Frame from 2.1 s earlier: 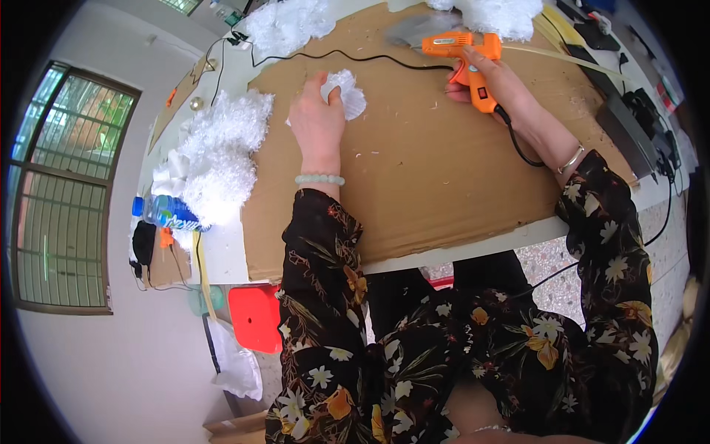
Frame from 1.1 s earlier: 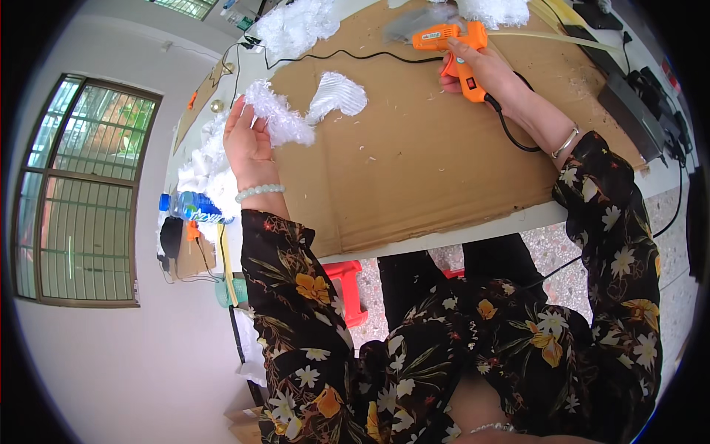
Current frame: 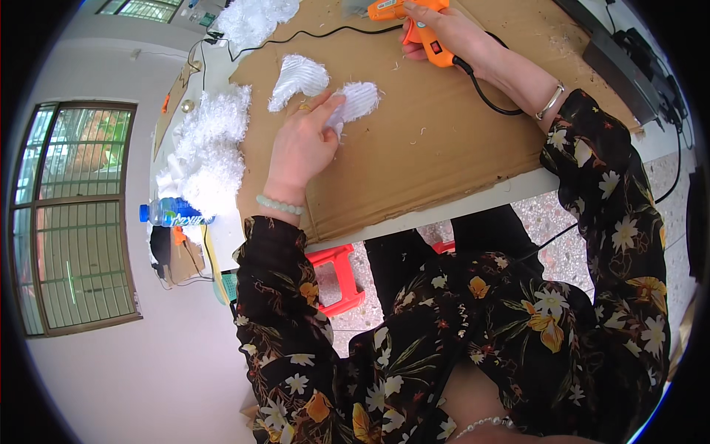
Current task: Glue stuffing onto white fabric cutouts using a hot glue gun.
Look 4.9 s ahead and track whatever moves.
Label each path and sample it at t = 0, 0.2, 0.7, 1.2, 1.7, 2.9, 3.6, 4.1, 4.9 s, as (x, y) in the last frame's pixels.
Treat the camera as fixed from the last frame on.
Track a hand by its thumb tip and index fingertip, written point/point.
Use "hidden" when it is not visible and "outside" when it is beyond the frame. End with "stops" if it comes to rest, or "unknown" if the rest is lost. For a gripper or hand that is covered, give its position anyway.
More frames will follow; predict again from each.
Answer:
orange hot glue gun: (419, 16) (421, 16) (420, 15) (430, 26) (433, 36) (409, 38) (412, 11) (420, 16) outside
large white fabric cutout: (346, 107) (343, 111) (338, 104) (361, 138) (394, 122) (387, 107) (390, 99) (389, 108) (389, 108)
left hand: (327, 126)/(339, 103) (321, 126)/(332, 97) (330, 138)/(330, 130) (342, 138)/(334, 124) (415, 83)/(410, 75) (416, 147)/(416, 113) (412, 142)/(409, 105) (434, 142)/(404, 91) (387, 10)/(371, 6)
right hand: (404, 2)/(405, 25) (406, 5)/(405, 30) outside/(404, 21) (411, 1)/(412, 23) outside/(406, 18) (402, 29)/(392, 44) (404, 9)/(394, 23) (413, 10)/(402, 25) outside/(466, 5)

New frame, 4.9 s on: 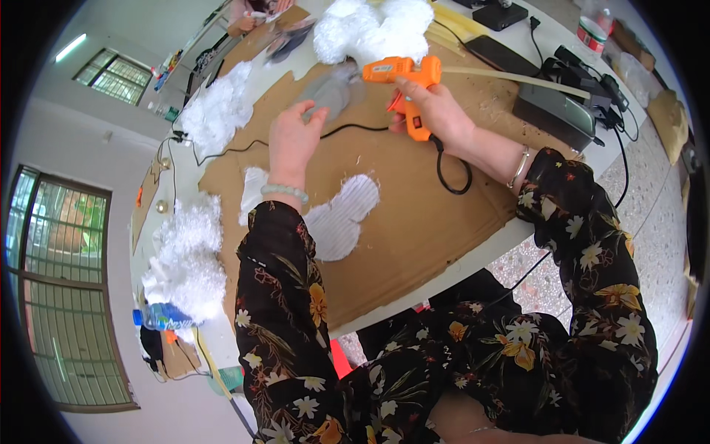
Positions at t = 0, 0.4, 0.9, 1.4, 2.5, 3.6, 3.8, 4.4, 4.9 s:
orange hot glue gun: (408, 82) (400, 90) (402, 87) (403, 90) (412, 106) stops
sheer gray mesh piece: hidden (324, 95) (281, 81) (255, 167) (334, 222) (333, 222) (333, 222) (333, 220) (339, 214)
left hand: (324, 111)/(311, 107) (336, 112)/(318, 97) (291, 91)/(292, 87) (256, 175)/(256, 168) (311, 252)/(316, 234) (312, 251)/(318, 231) (317, 255)/(323, 236) (318, 253)/(325, 236) (321, 249)/(327, 229)
right hand: (399, 78)/(393, 92) (390, 88)/(386, 109) (392, 83)/(390, 109) (394, 84)/(389, 107) (391, 83)/(391, 94) stops

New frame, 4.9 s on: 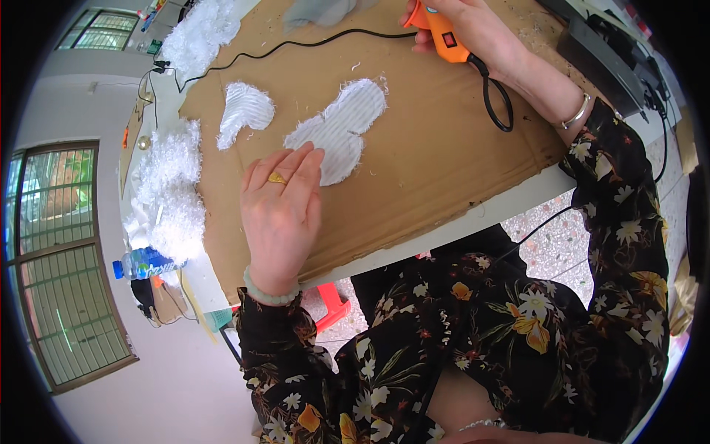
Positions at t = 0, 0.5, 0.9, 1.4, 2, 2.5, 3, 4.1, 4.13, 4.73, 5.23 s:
orange hot glue gun: (437, 20) (384, 28) (386, 31) (387, 36) (393, 36) (391, 36) (393, 36) (377, 38) (376, 41) (374, 59) (379, 49)
left hand: (308, 178)/(317, 154) (360, 148)/(364, 124) (378, 150)/(379, 121) (361, 128)/(350, 103) (363, 123)/(351, 87) (363, 121)/(354, 87) (360, 120)/(357, 96) (313, 115)/(310, 118) (310, 114)/(308, 117) (301, 200)/(297, 193) (292, 195)/(285, 176)
right hand: outside/(407, 2) (382, 24)/(366, 53) (382, 25)/(371, 55) (381, 27)/(372, 57) (381, 31)/(375, 60) (380, 30)/(377, 61) (383, 36)/(373, 55) (387, 33)/(364, 61) (384, 37)/(363, 66) (385, 55)/(375, 84) (397, 53)/(382, 77)

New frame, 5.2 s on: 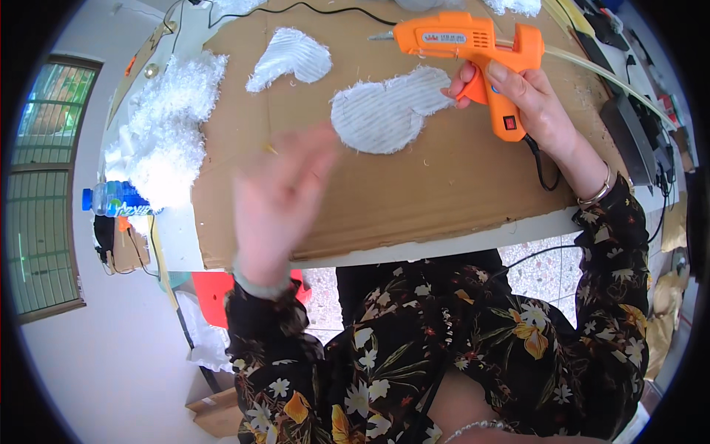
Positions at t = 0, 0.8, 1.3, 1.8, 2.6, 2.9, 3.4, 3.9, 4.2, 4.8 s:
orange hot glue gun: (475, 51) (430, 53) (428, 57) (437, 48) (396, 20) (393, 23) (424, 16) (446, 77) stops
left hand: (327, 159)/(328, 136) (358, 84)/(352, 78) (359, 80)/(354, 75) (346, 67)/(345, 67) (423, 198)/(433, 140) (422, 197)/(431, 143) (426, 196)/(436, 145) (429, 195)/(438, 145) stops
right hand: (496, 63)/(462, 76) (435, 57)/(408, 71) (438, 69)/(408, 82) (447, 52)/(413, 64) (385, 14)/(375, 39) (383, 17)/(374, 42) (409, 3)/(392, 21) (449, 98)/(448, 90) (450, 99)/(452, 93) (450, 97)/(458, 89)

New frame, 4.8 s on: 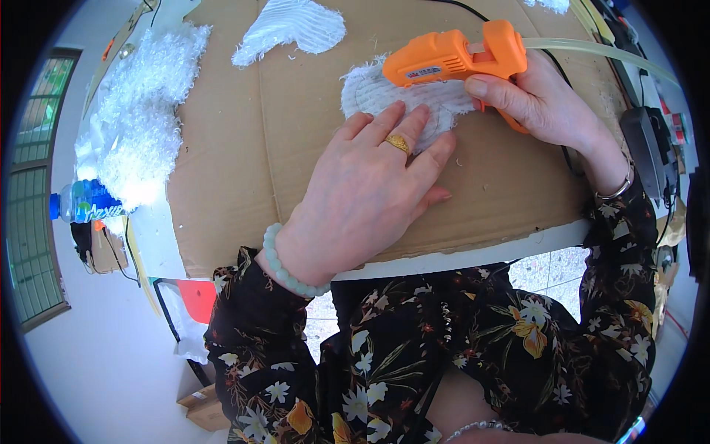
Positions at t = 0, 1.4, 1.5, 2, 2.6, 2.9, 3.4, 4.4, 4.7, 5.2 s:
orange hot glue gun: (461, 63) (497, 61) (501, 60) (536, 55) (524, 57) (507, 58) (536, 59) (519, 60) (526, 36) (502, 23)
left hand: (435, 192)/(448, 135) (430, 190)/(444, 136) (431, 190)/(444, 136) (426, 195)/(447, 138) (427, 194)/(446, 139) (428, 196)/(447, 138) (424, 194)/(444, 138) (422, 191)/(440, 139) (419, 170)/(431, 127) (340, 52)/(332, 41)
right hand: (466, 85)/(468, 77) (518, 85)/(503, 54) (519, 87)/(506, 57) (553, 130)/(523, 80) (530, 87)/(516, 56) (519, 91)/(501, 55) (561, 127)/(534, 81) (527, 92)/(519, 68) (528, 56)/(519, 63) (516, 15)/(468, 24)

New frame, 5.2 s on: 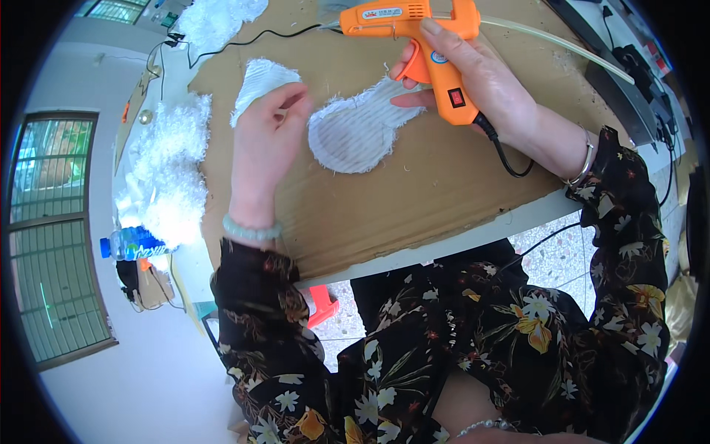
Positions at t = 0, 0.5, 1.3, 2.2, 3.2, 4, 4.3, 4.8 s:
orange hot glue gun: (422, 31) (412, 46) (411, 51) (438, 71) (446, 73) (466, 65) (458, 67) (471, 62)
left hand: (307, 103)/(301, 93) (327, 117)/(323, 115) (286, 109)/(275, 87) (333, 106)/(346, 101) (352, 111)/(356, 107) (386, 125)/(375, 93) (390, 122)/(382, 97) (389, 121)/(385, 104)
right hand: (427, 19)/(396, 44) (411, 37)/(392, 66) (408, 45)/(391, 67) (437, 90)/(443, 95) (445, 95)/(477, 101) (466, 89)/(478, 85) (459, 87)/(476, 91) (475, 87)/(492, 82)

